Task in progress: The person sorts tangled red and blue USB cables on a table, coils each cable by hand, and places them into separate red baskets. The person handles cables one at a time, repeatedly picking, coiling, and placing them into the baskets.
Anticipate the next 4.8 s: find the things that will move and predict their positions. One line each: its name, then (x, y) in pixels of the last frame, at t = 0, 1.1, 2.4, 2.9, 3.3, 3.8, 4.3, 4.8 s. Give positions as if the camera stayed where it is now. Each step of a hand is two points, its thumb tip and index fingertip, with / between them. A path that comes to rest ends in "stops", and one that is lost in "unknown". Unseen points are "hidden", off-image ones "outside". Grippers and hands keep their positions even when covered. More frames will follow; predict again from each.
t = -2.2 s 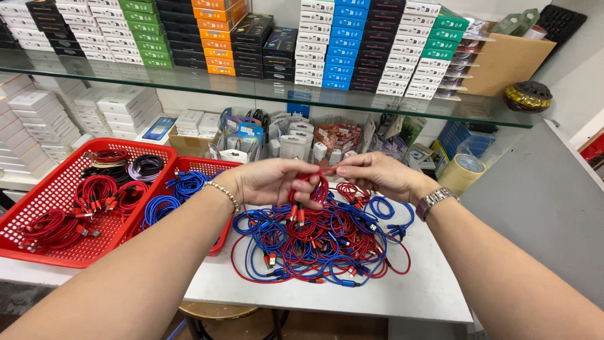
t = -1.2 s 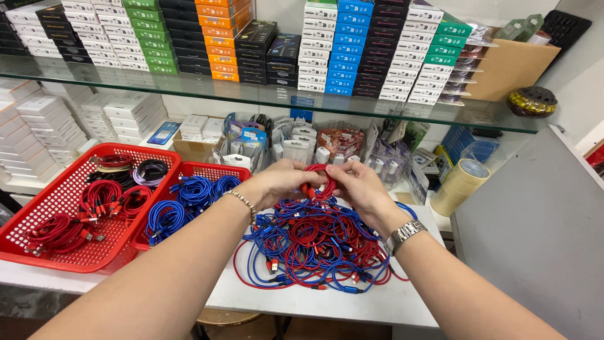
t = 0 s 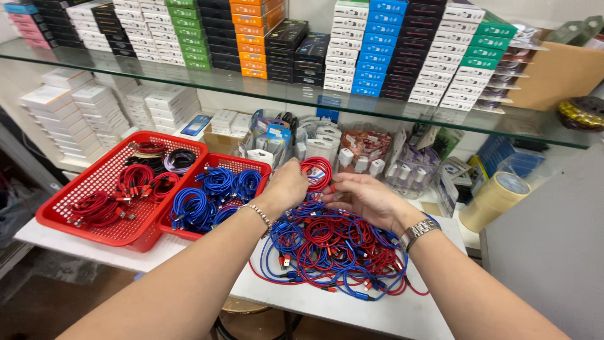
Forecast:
red braided USB cable: (316, 174) (133, 201) (139, 224) stops
blue braided USB cable: hidden hidden hidden (313, 194) (325, 187) (350, 147) (387, 163) (381, 172)
left hand: (303, 171)/(297, 170) (119, 210)/(113, 206) (191, 182)/(193, 182) (294, 194)/(294, 193) (311, 196)/(308, 179) (297, 176)/(290, 178) (369, 201)/(362, 201) (356, 173)/(347, 181)
right hand: (333, 185)/(324, 183) (147, 196)/(152, 181) (205, 184)/(207, 176) (325, 206)/(326, 199) (338, 189)/(335, 189) (397, 132)/(386, 137) (416, 136)/(409, 128) (416, 165)/(413, 160)

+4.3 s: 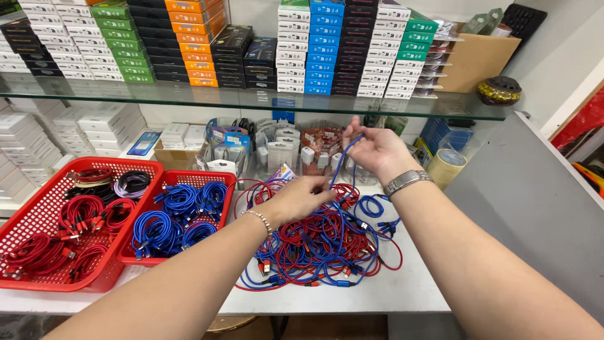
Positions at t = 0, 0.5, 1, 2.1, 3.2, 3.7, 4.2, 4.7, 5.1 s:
blue braided USB cable: (343, 157) (339, 166) (316, 181) (278, 159) (294, 164) (281, 142) (282, 169) (288, 156) (290, 179)
left hand: (332, 195)/(326, 195) (316, 169)/(308, 178) (242, 169)/(243, 176) (207, 151)/(216, 159) (287, 155)/(285, 174) (263, 115)/(278, 112) (281, 169)/(291, 178) (279, 124)/(294, 128) (289, 168)/(299, 187)
right hand: (365, 127)/(358, 121) (369, 154)/(366, 150) (415, 171)/(408, 164) (347, 173)/(340, 183) (308, 168)/(298, 180) (326, 181)/(325, 187) (321, 147)/(314, 161) (290, 202)/(274, 212) (322, 150)/(316, 162)

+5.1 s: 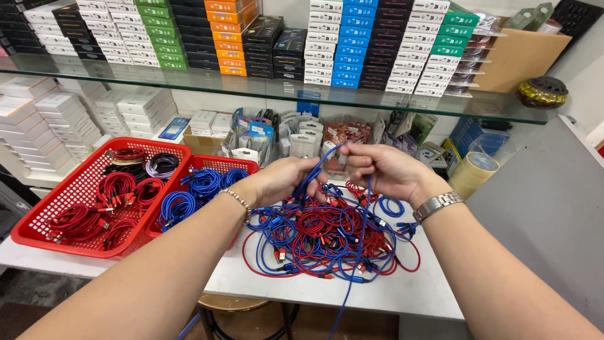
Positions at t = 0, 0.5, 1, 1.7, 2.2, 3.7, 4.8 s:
blue braided USB cable: (315, 170) (304, 151) (326, 166) (309, 190) (305, 152) (314, 187) (305, 186)
left hand: (316, 158)/(324, 179) (313, 137)/(318, 146) (324, 136)/(328, 149) (320, 166)/(316, 189) (310, 123)/(320, 131) (323, 164)/(322, 181) (297, 189)/(289, 183)
right hand: (351, 142)/(344, 154) (307, 202)/(291, 218) (358, 158)/(354, 168) (357, 164)/(347, 175) (310, 193)/(301, 205) (331, 167)/(329, 158) (312, 179)/(318, 174)

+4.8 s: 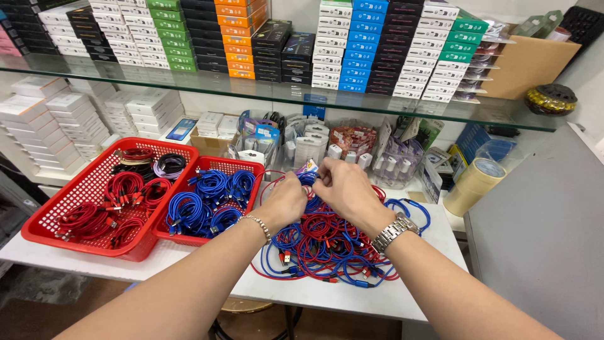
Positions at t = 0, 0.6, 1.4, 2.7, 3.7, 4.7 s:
blue braided USB cable: (310, 189) (268, 201) (220, 211) (225, 210) stops
red braided USB cable: hidden hidden hidden hidden (336, 219) (375, 174)
left hand: (302, 191)/(293, 186) (260, 199)/(260, 188) (209, 218)/(205, 213) (285, 186)/(285, 186) (322, 227)/(321, 226) (360, 173)/(357, 176)
right hand: (317, 182)/(323, 177) (280, 194)/(276, 199) (232, 205)/(233, 201) (290, 199)/(294, 193) (353, 238)/(360, 218) (420, 173)/(420, 173)

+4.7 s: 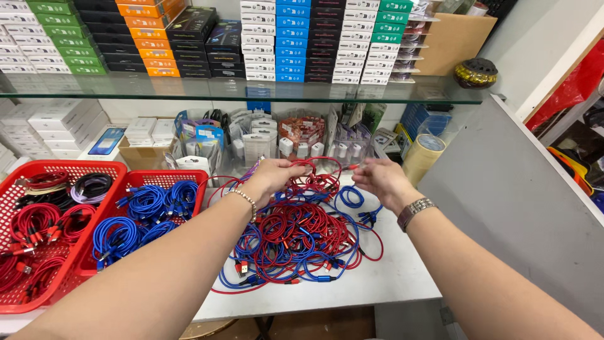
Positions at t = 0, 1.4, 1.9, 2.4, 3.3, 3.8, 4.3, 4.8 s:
red braided USB cable: (319, 168) (302, 156) (293, 128) (287, 144) (304, 164) (296, 168) (290, 159) (283, 159)
left hand: (303, 169)/(302, 172) (295, 145)/(299, 155) (273, 174)/(275, 176) (292, 157)/(300, 163) (258, 163)/(259, 165) (284, 157)/(291, 161) (215, 160)/(222, 158) (294, 167)/(294, 175)
right hand: (361, 162)/(362, 161) (320, 177)/(327, 178) (334, 129)/(329, 142) (310, 182)/(302, 170) (350, 147)/(345, 145) (311, 151)/(308, 170) (351, 156)/(341, 158) (298, 154)/(288, 163)

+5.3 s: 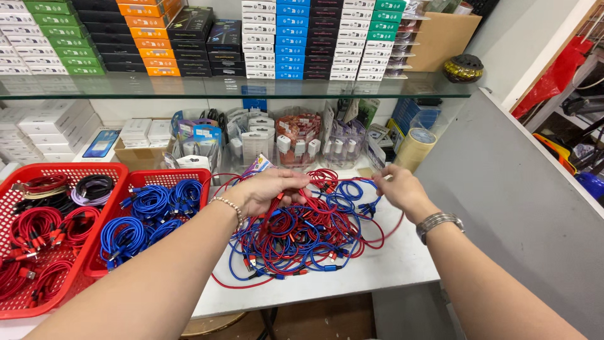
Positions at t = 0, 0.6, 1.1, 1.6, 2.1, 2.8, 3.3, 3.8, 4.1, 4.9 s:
red braided USB cable: (326, 183) (321, 182) (315, 161) (308, 147) (329, 177) (301, 152) (305, 158) (302, 159) (301, 180) (286, 153)
left hand: (303, 181)/(307, 183) (302, 177)/(305, 185) (315, 180)/(317, 190) (283, 161)/(284, 172) (316, 206)/(309, 205) (302, 159)/(297, 161) (298, 159)/(293, 161) (268, 178)/(265, 181) (229, 158)/(227, 160) (288, 165)/(274, 141)
right hand: (377, 180)/(379, 183) (343, 174)/(337, 166) (316, 173)/(307, 182) (353, 164)/(338, 171) (367, 139)/(356, 145) (301, 183)/(305, 196) (340, 185)/(334, 191) (385, 120)/(372, 133) (370, 202)/(356, 220) (302, 184)/(301, 174)

